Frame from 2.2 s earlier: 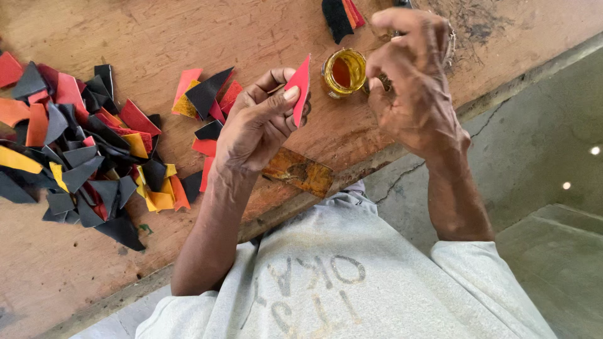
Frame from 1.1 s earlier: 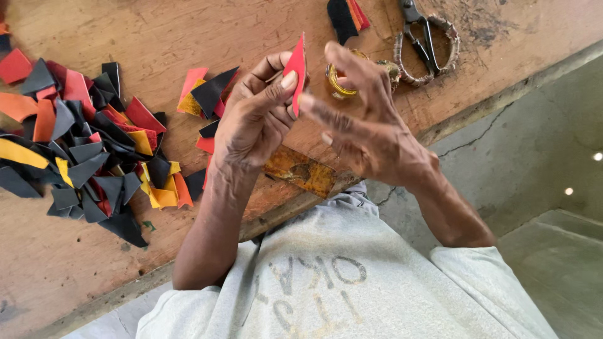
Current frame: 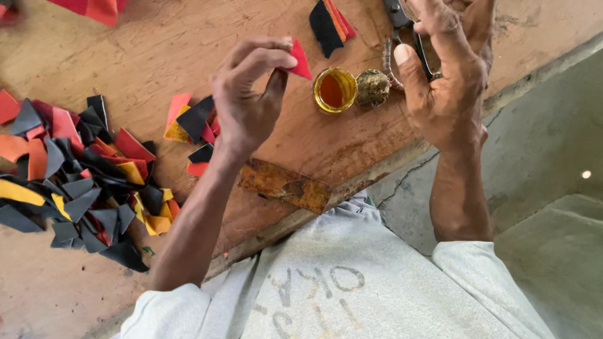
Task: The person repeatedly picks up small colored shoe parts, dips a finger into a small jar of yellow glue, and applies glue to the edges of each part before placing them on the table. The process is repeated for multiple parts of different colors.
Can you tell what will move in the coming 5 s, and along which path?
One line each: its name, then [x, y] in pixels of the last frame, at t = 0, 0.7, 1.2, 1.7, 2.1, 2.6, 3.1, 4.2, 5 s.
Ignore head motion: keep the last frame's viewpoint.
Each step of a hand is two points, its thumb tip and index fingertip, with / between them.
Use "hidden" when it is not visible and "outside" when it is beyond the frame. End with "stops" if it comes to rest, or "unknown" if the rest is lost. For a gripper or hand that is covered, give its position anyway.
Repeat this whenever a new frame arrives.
red triangular leather piece: [299, 60] [322, 29] stops
red triangular leather piece: hidden hidden [249, 134] [232, 132] [231, 141] [263, 129] [277, 127] [275, 115] [285, 128]
left hand: [283, 68]/[288, 63] [326, 23]/[334, 13] [293, 42]/[321, 15] [239, 141]/[226, 110] [234, 134]/[225, 126] [272, 135]/[256, 116] [268, 135]/[268, 105] [268, 124]/[270, 90] [278, 136]/[278, 98]
right hand: [401, 45]/outside [418, 21]/outside [406, 49]/[419, 7] [358, 139]/[355, 98] [335, 138]/[329, 101] [331, 137]/[332, 106] [356, 121]/[371, 75] [306, 197]/[295, 153] [313, 120]/[297, 107]

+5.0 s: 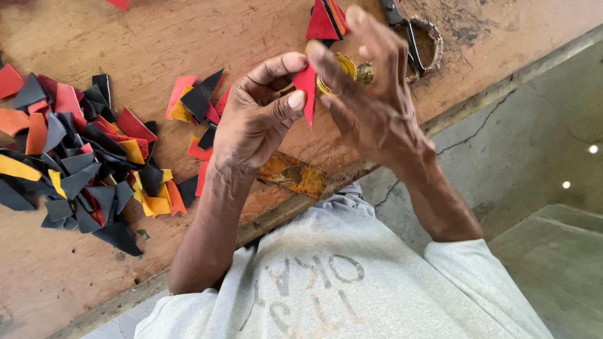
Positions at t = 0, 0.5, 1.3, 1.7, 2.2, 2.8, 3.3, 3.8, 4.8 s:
red triangular leather piece: [306, 87] [304, 81] [306, 83] [301, 75] [298, 69] [306, 46] outside outside [311, 33]
black triangular leather piece: [201, 96] [201, 96] [201, 96] [201, 96] [201, 96] [201, 96] [201, 96] [201, 96] [210, 105]
left hand: [296, 98]/[298, 61] [304, 86]/[297, 51] [294, 85]/[302, 77] [289, 80]/[298, 70] [284, 73]/[294, 63] [300, 43]/[302, 40] [340, 1]/outside [327, 14]/outside [221, 98]/[215, 98]
right hand: [328, 92]/[321, 63] [335, 109]/[365, 29] [328, 125]/[326, 88] [324, 112]/[317, 90] [323, 118]/[306, 112] [421, 29]/outside [459, 19]/outside [453, 29]/outside [349, 129]/[347, 89]

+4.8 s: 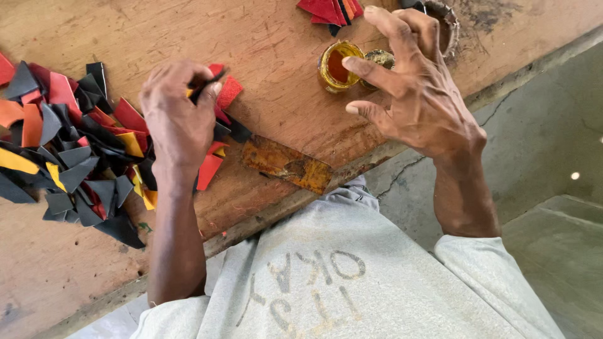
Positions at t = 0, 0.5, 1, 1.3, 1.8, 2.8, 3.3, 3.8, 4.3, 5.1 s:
black triangular leather piece: [203, 87] [263, 92] [288, 93] [298, 97] [299, 93] [298, 62] [292, 55] [291, 64] [304, 97] [306, 78]
left hand: [214, 79]/[208, 79] [253, 100]/[246, 69] [271, 100]/[272, 67] [279, 105]/[282, 72] [280, 101]/[282, 65] [277, 86]/[272, 41] [272, 81]/[265, 38] [271, 83]/[270, 40] [284, 113]/[289, 77] [301, 93]/[270, 24]
right hand: [350, 115]/[349, 71] [337, 108]/[338, 72] [338, 125]/[349, 62] [316, 152]/[319, 65] [313, 154]/[308, 72] [303, 162]/[302, 107] [297, 166]/[275, 148] [300, 125]/[291, 104] [317, 86]/[315, 45] [321, 95]/[365, 38]

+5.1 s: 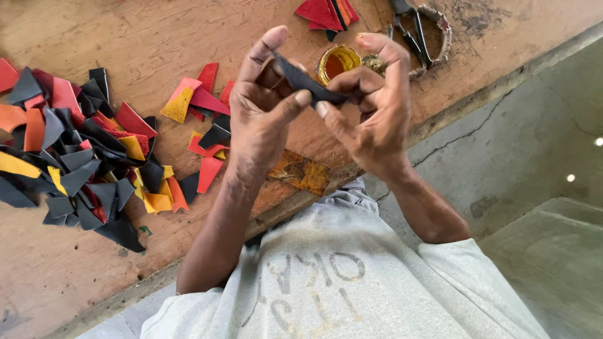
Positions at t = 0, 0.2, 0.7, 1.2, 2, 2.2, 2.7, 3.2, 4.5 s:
black triangular leather piece: [307, 84] [320, 101] [294, 92] [301, 93] [304, 93] [303, 88] [293, 65] [287, 53] [305, 84]
left hand: [308, 96]/[278, 31] [318, 123]/[318, 87] [286, 94]/[276, 79] [296, 96]/[298, 80] [296, 96]/[302, 78] [294, 90]/[301, 73] [285, 70]/[286, 54] [280, 63]/[279, 50] [298, 91]/[307, 74]
right hand: [328, 98]/[369, 44] [335, 90]/[369, 19] [341, 113]/[343, 76] [345, 110]/[341, 78] [327, 151]/[331, 80] [323, 152]/[326, 83] [317, 156]/[310, 113] [315, 150]/[304, 113] [340, 78]/[336, 41]

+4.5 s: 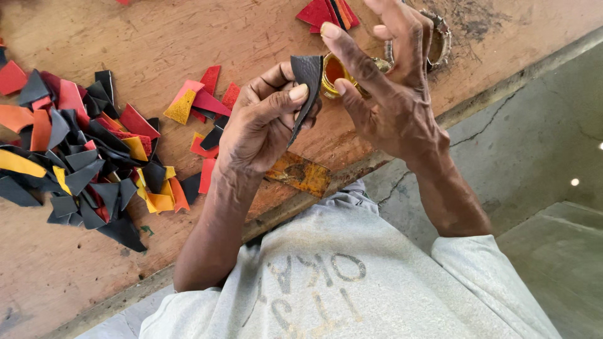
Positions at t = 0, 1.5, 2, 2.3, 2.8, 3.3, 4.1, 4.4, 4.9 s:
black triangular leather piece: [307, 85] [325, 14] [325, 20] [318, 22] stops
orange-red leather strip: [230, 95] [230, 95] [230, 95] [230, 95] [230, 95] [236, 101] [254, 88] [275, 89] [298, 92]
left hand: [299, 90]/[307, 74] [326, 2]/outside [328, 13]/outside [316, 5]/outside outside [266, 99]/[248, 72] [242, 82]/[236, 66] [260, 92]/[254, 71] [276, 93]/[275, 61]
right hand: [341, 78]/[335, 40] [423, 58]/[429, 33] [450, 29]/[459, 2] [459, 21]/outside [447, 57]/[461, 8] [391, 110]/[399, 46] [339, 109]/[340, 66] [340, 114]/[346, 83] [317, 155]/[317, 69]

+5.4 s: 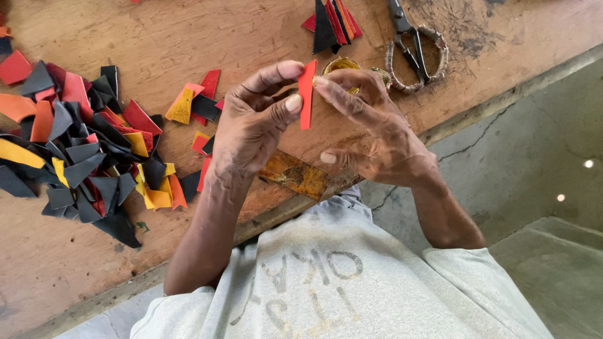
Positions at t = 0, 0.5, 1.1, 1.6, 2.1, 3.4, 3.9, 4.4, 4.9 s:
orange-red leather strip: [307, 93] [305, 82] [308, 108] [305, 107] [305, 106] [282, 95] [294, 90] [304, 98] [297, 85]
left hand: [294, 101]/[294, 69] [289, 92]/[289, 61] [296, 116]/[293, 79] [293, 112]/[295, 75] [295, 111]/[296, 74] [279, 102]/[276, 86] [283, 99]/[277, 68] [294, 103]/[292, 68] [286, 93]/[285, 60]
right hand: [323, 163]/[323, 91] [305, 156]/[309, 103] [331, 94]/[342, 42] [323, 119]/[321, 86] [329, 110]/[321, 86] [345, 123]/[348, 90] [375, 108]/[401, 67] [322, 160]/[322, 76] [318, 165]/[314, 110]

